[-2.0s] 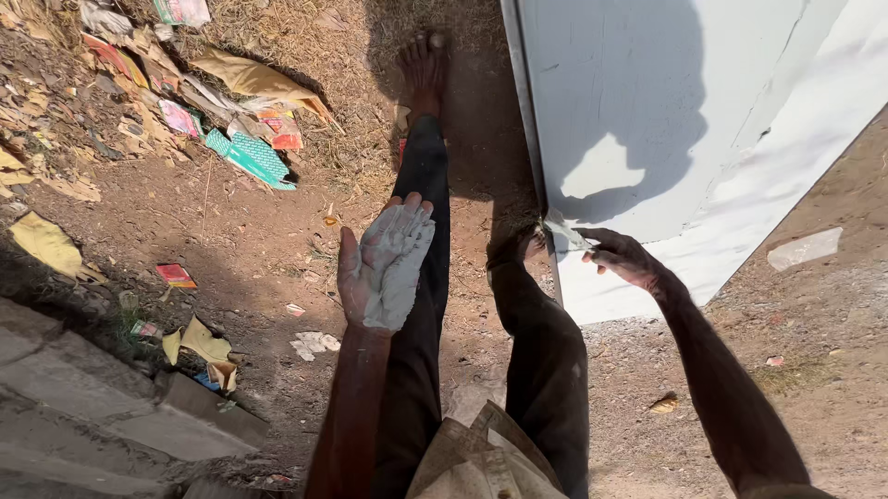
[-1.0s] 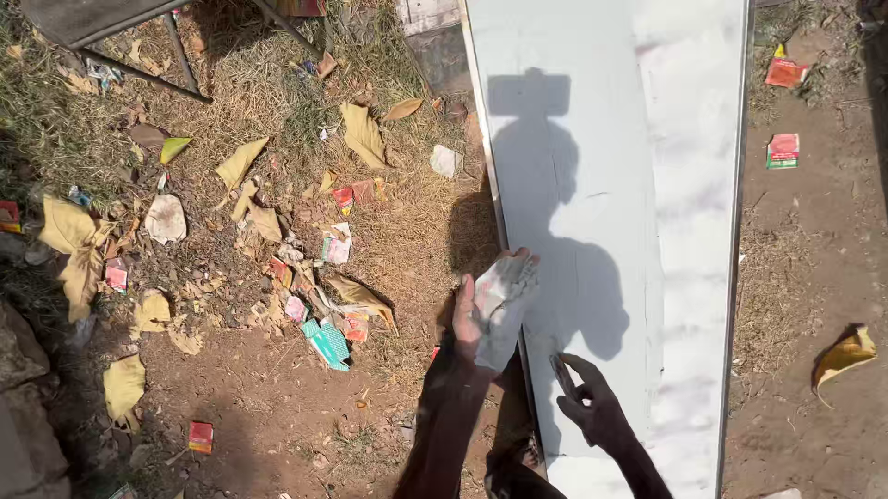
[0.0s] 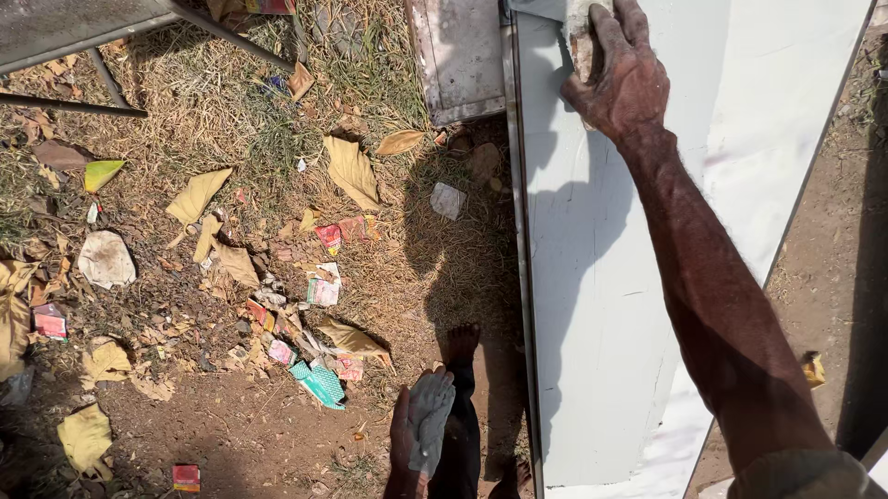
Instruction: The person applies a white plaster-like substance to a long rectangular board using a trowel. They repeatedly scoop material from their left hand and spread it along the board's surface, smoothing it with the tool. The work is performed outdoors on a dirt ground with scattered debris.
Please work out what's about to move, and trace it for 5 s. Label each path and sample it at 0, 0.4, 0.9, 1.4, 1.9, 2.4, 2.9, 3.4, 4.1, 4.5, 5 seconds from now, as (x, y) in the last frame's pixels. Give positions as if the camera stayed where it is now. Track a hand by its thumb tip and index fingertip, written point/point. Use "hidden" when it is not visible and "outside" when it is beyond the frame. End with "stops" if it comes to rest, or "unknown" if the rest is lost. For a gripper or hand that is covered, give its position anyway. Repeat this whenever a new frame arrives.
wide metal putty knife: (577, 22) (579, 33) (577, 53) (613, 252) (554, 373) (631, 320) (628, 83) (584, 41) (586, 62) (584, 187) (633, 379)
lump of pale grey putty: (430, 416) (438, 413) (441, 413) (490, 324) (550, 314) (539, 323) (459, 366) (436, 410) (441, 413) (455, 410) (512, 379)
left hand: (401, 393)/(432, 369) (408, 385)/(438, 365) (412, 384)/(442, 364) (481, 299)/(488, 274) (493, 282)/(551, 260) (481, 277)/(544, 257) (419, 333)/(462, 319) (399, 380)/(436, 364) (403, 382)/(440, 364) (422, 383)/(456, 364) (501, 352)/(519, 335)
right hand: (571, 86)/(602, 11) (571, 82)/(598, 9) (568, 84)/(593, 32) (621, 313)/(631, 248) (570, 430)/(568, 370) (661, 359)/(612, 317) (615, 136)/(649, 74) (573, 75)/(600, 17) (575, 77)/(599, 51) (575, 227)/(592, 177) (646, 433)/(633, 381)

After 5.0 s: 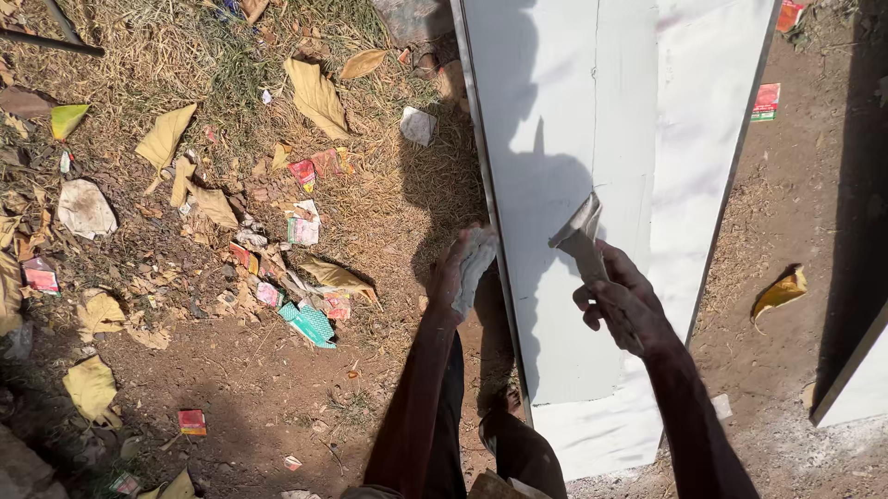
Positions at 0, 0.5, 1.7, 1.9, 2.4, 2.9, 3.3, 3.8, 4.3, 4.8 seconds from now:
wide metal putty knife: (586, 247) (542, 280) outside outside (535, 62) (553, 283) (556, 360) (577, 424) outside outside
lump of pale grey putty: (475, 269) (519, 226) (409, 326) (406, 327) (416, 348) (452, 471) (471, 486) (490, 461) (607, 498) outside
left hand: (460, 239)/(482, 230) (469, 200)/(521, 168) (374, 302)/(408, 287) (372, 305)/(405, 290) (382, 329)/(413, 310) (420, 449)/(447, 426) (447, 466)/(470, 446) (484, 439)/(494, 426) (609, 459)/(629, 485) outside
right hand: (596, 292)/(588, 254) (544, 318)/(547, 261) outside outside (524, 105)/(542, 51) (545, 312)/(553, 282) (547, 385)/(555, 359) (564, 444)/(576, 422) outside outside

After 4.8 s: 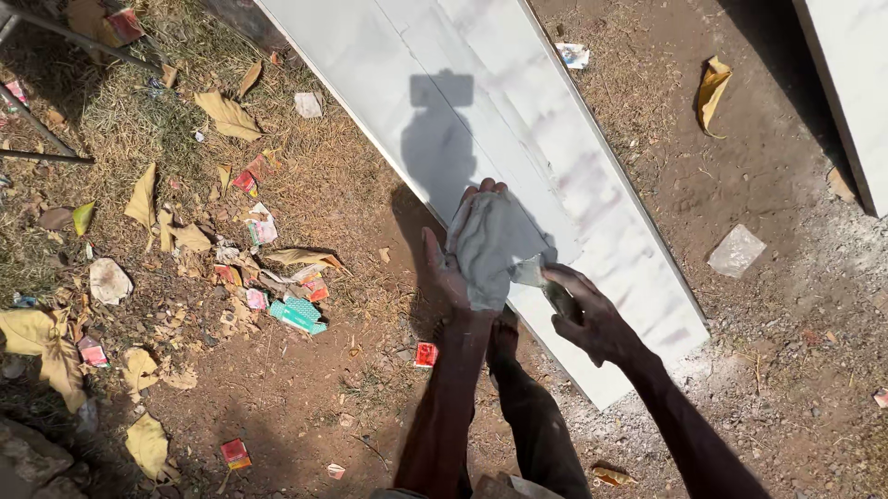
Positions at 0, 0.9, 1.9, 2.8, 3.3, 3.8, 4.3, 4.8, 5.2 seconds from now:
wide metal putty knife: (544, 283) (519, 204) (479, 14) outside outside outside outside outside outside
lump of pale grey putty: (491, 245) (433, 209) outside outside (308, 24) (336, 148) (343, 137) (336, 125) (336, 134)
left hand: (423, 228)/(474, 186) (384, 150)/(461, 163) outside outside outside (310, 125)/(346, 134) (316, 115)/(354, 122) (309, 104)/(347, 110) (309, 111)/(347, 119)
right hand: (551, 317)/(548, 266) (543, 227)/(526, 211) (537, 2)/(455, 1) outside outside outside outside outside outside

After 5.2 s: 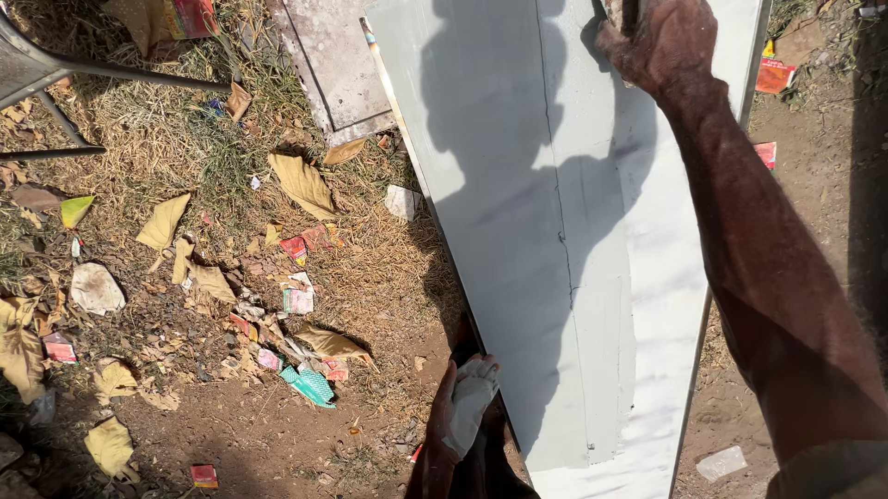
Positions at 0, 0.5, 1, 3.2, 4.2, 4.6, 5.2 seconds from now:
wide metal putty knife: (620, 14) (634, 110) (648, 281) hidden (628, 436) (619, 466) outside
lump of pale grey putty: (470, 405) (485, 394) (534, 360) (519, 440) (542, 496) (553, 490) (621, 461)
left hand: (448, 364)/(478, 357) (464, 355)/(494, 344) (516, 332)/(540, 307) (512, 421)/(529, 405) (544, 482)/(548, 470) (562, 472)/(560, 462) (599, 430)/(637, 444)
right hand: (609, 38)/(632, 20) (613, 166)/(643, 106) (634, 318)/(663, 279) unknown

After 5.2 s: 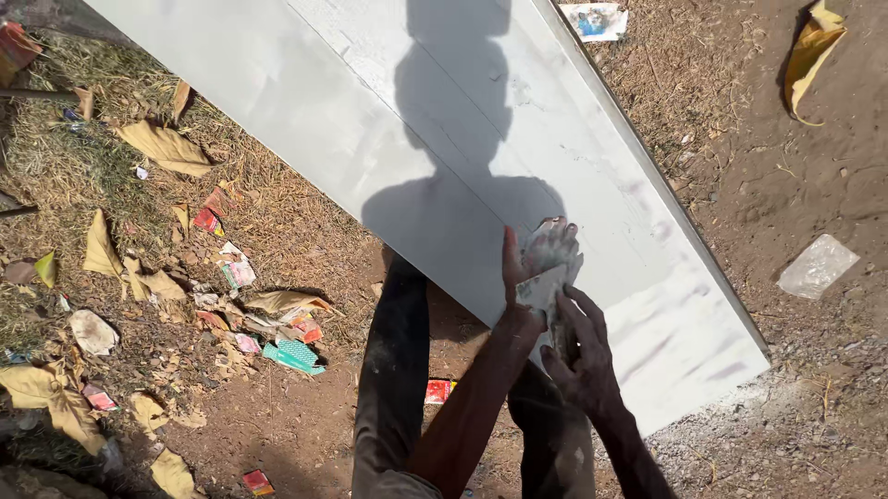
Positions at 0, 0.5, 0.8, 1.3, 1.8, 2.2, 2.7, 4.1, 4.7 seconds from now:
wide metal putty knife: (547, 305) (505, 151) (456, 27) outside outside outside outside outside outside
lump of pale grey putty: (551, 256) (418, 180) (303, 120) (293, 230) (291, 226) (288, 229) (274, 208) (234, 176) (276, 248)
left hand: (508, 231)/(560, 225) (354, 143)/(415, 121) (249, 108)/(296, 61) (252, 212)/(299, 186) (249, 209)/(301, 186) (246, 210)/(300, 191) (231, 187)/(288, 168) (187, 164)/(239, 136) (238, 231)/(287, 210)
right hand: (550, 350)/(563, 298) (538, 186)/(494, 156) (471, 30)/(455, 34) outside outside outside outside outside outside

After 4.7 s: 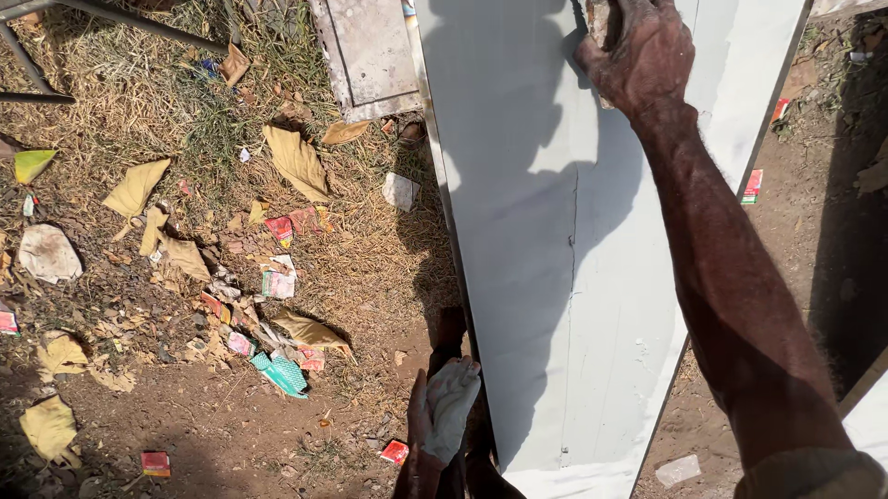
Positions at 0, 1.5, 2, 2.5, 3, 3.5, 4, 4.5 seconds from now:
wide metal putty knife: (598, 19) (607, 419) (640, 60) (605, 18) (606, 40) (590, 288) (577, 416) (576, 482)
lump of pale grey putty: (450, 408) (583, 362) (476, 374) (443, 413) (446, 417) (468, 472) outside outside
left hand: (419, 373)/(455, 361) (547, 324)/(591, 297) (441, 342)/(479, 324) (413, 383)/(446, 369) (419, 384)/(452, 369) (437, 445)/(471, 422) outside/(484, 495) (499, 496)/(512, 485)
right hand: (592, 49)/(618, 9) (598, 448)/(613, 396) (612, 129)/(656, 62) (598, 49)/(627, 10) (587, 62)/(616, 37) (581, 313)/(593, 280) (570, 445)/(579, 420) outside/(580, 480)

